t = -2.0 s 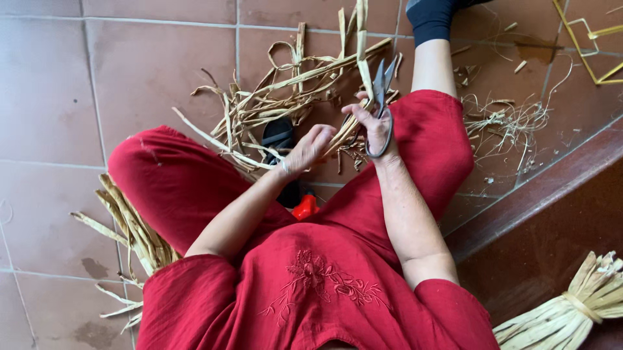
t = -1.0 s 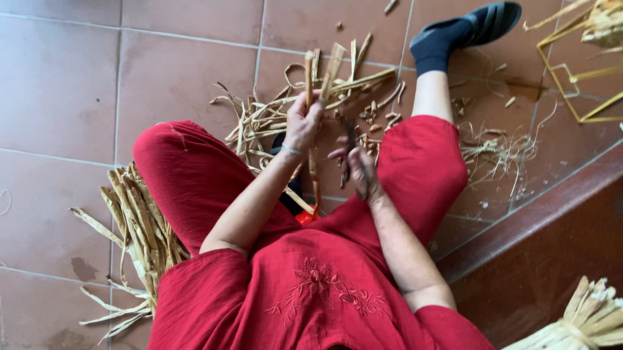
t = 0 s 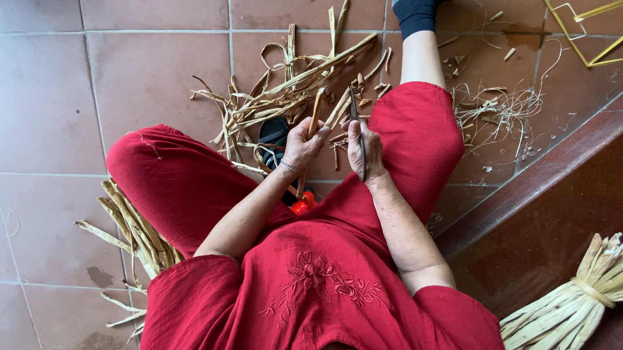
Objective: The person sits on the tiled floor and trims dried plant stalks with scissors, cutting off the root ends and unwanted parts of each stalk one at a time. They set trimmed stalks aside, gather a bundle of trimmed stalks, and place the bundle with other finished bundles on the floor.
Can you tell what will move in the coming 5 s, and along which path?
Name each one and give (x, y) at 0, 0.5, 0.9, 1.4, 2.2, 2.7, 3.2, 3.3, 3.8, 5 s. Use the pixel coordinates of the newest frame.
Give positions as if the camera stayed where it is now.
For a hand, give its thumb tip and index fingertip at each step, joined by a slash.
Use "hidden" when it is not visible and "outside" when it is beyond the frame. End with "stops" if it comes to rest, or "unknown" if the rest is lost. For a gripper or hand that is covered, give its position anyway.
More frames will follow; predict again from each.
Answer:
metal scissors: (356, 126) (353, 128) (367, 123) (349, 134) (347, 134) (346, 135) (375, 121) (378, 121) (379, 123) (353, 127)
handful of dried stalks: (315, 126) (315, 126) (328, 134) (313, 130) (312, 130) (314, 131) (278, 117) (268, 111) (292, 100) (313, 115)
left hand: (328, 128)/(325, 129) (325, 130)/(321, 111) (339, 139)/(337, 124) (324, 124)/(323, 122) (325, 124)/(323, 122) (325, 128)/(324, 126) (299, 107)/(289, 102) (287, 96)/(282, 93) (305, 90)/(309, 83) (328, 106)/(327, 103)
right hand: (353, 122)/(347, 126) (346, 124)/(344, 122) (351, 120)/(350, 122) (344, 124)/(339, 120) (343, 126)/(337, 124) (343, 125)/(340, 130) (391, 104)/(360, 117) (396, 103)/(363, 115) (373, 106)/(363, 113) (342, 120)/(337, 115)

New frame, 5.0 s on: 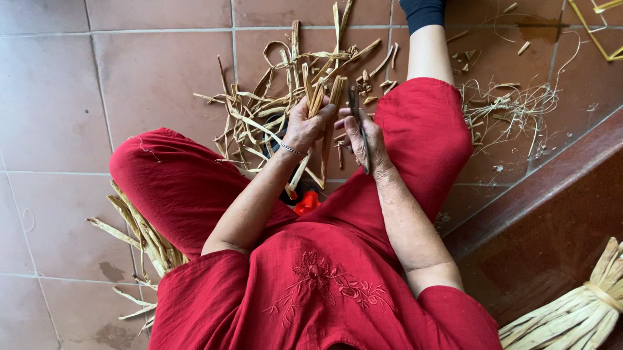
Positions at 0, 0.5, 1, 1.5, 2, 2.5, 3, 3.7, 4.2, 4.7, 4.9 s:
metal scissors: (358, 124) (355, 130) (354, 131) (352, 134) (350, 136) (349, 133) (373, 114) (374, 113) (371, 117) (370, 117) (357, 121)
handful of dried stalks: (317, 113) (317, 116) (318, 116) (317, 118) (314, 120) (315, 119) (266, 109) (63, 105) (215, 111) (273, 124) (290, 145)
left hand: (333, 104)/(332, 100) (335, 112)/(333, 109) (335, 110)/(333, 110) (335, 113)/(333, 114) (330, 112)/(330, 111) (333, 115)/(332, 116) (265, 86)/(271, 91) outside (267, 94)/(262, 94) (308, 121)/(309, 106) (320, 155)/(326, 129)
right hand: (346, 118)/(342, 113) (347, 122)/(343, 118) (347, 123)/(347, 125) (347, 124)/(347, 132) (345, 126)/(344, 130) (347, 123)/(342, 131) (384, 100)/(356, 113) (381, 98)/(359, 111) (378, 101)/(357, 114) (360, 105)/(351, 116) (346, 110)/(340, 116)

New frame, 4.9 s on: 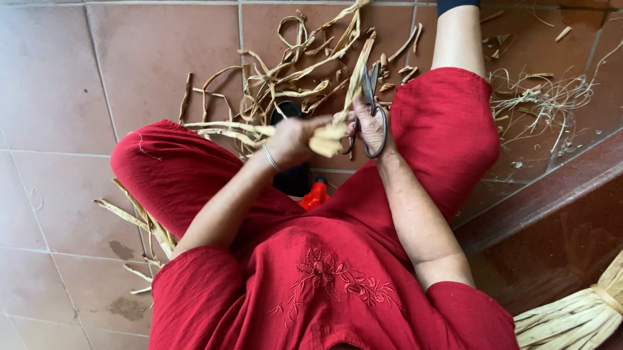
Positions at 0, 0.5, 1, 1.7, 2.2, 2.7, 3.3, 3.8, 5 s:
metal scissors: (371, 109) (363, 114) (348, 136) (378, 112) (367, 120) (364, 120) (358, 125) (361, 122) (393, 106)
handful of dried stalks: (297, 134) (313, 98) (308, 83) (317, 102) (323, 105) (322, 105) (320, 109) (324, 109) (321, 117)
left hand: (329, 146)/(337, 117) (331, 97)/(331, 90) (320, 73)/(336, 69) (339, 97)/(341, 97) (345, 104)/(349, 105) (344, 105)/(347, 108) (341, 104)/(344, 99) (346, 108)/(348, 108) (338, 115)/(341, 111)
right hand: (359, 96)/(351, 102) (340, 117)/(341, 114) (334, 130)/(332, 120) (370, 106)/(359, 98) (363, 111)/(351, 101) (360, 112)/(357, 116) (354, 116)/(353, 110) (360, 116)/(353, 117) (363, 109)/(373, 96)

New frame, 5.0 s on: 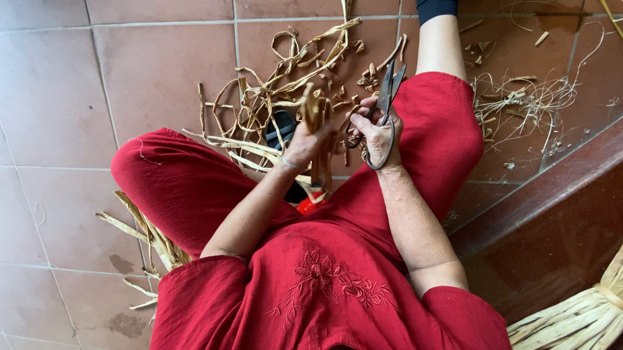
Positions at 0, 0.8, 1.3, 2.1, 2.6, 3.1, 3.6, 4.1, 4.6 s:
metal scissors: (384, 112) (349, 133) (359, 125) (381, 110) (382, 115) (374, 113) (393, 119) (395, 122) (357, 122)
handful of dried stalks: (315, 124) (306, 116) (308, 118) (129, 98) (255, 118) (262, 116) (297, 82) (321, 52) (311, 99)
left hand: (332, 122)/(334, 119) (325, 110)/(321, 121) (327, 115)/(323, 121) (167, 93)/(159, 86) (305, 115)/(310, 110) (312, 95)/(311, 95) (355, 61)/(357, 20) (357, 36)/(356, 27) (334, 101)/(334, 97)
right hand: (354, 115)/(364, 103) (339, 123)/(340, 118) (362, 111)/(348, 128) (391, 93)/(366, 108) (389, 99)/(365, 112) (354, 111)/(358, 107) (374, 110)/(372, 108) (379, 111)/(377, 107) (352, 117)/(347, 109)

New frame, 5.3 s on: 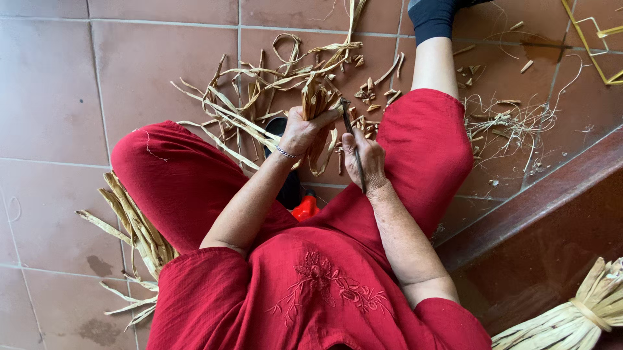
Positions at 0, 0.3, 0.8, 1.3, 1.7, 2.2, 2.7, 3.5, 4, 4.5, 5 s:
metal scissors: (352, 140) (352, 139) (372, 126) (331, 142) (325, 146) (353, 129) (377, 122) (380, 126) (370, 121) (346, 129) (333, 140)
handful of dried stalks: (315, 115) (316, 116) (321, 127) (257, 96) (209, 100) (137, 103) (12, 136) (260, 105) (285, 167) (288, 110) (282, 100)
left hand: (335, 113)/(333, 118) (336, 119)/(332, 125) (342, 133)/(340, 137) (269, 82)/(277, 86) (186, 78)/(206, 76) (152, 84)/(154, 68) (18, 125)/(9, 127) (307, 96)/(312, 89) (328, 184)/(337, 167) (297, 92)/(298, 88) (284, 79)/(298, 84)
right hand: (346, 134)/(349, 138) (348, 130)/(347, 137) (356, 118)/(354, 125) (322, 145)/(320, 132) (314, 155)/(316, 141) (331, 133)/(334, 122) (358, 119)/(361, 114) (362, 122)/(364, 118) (350, 119)/(356, 111) (327, 144)/(332, 130) (320, 150)/(324, 142)

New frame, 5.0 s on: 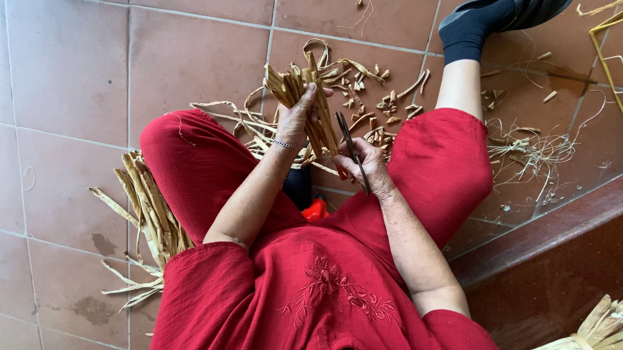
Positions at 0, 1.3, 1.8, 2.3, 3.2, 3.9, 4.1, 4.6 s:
metal scissors: (351, 150) (365, 149) (381, 139) (376, 142) (361, 145) (358, 147) (356, 150) (356, 153)
handful of dried stalks: (307, 105) (332, 129) (340, 136) (340, 139) (326, 131) stops
left hand: (312, 85)/(325, 91) (347, 128)/(343, 134) (358, 148)/(363, 134) (352, 155)/(364, 137) (342, 127)/(343, 127) stops
right hand: (337, 158)/(342, 151) (364, 145)/(353, 142) (366, 134)/(365, 132) (361, 142)/(359, 138) (356, 141)/(352, 137) (355, 145)/(351, 139) stops

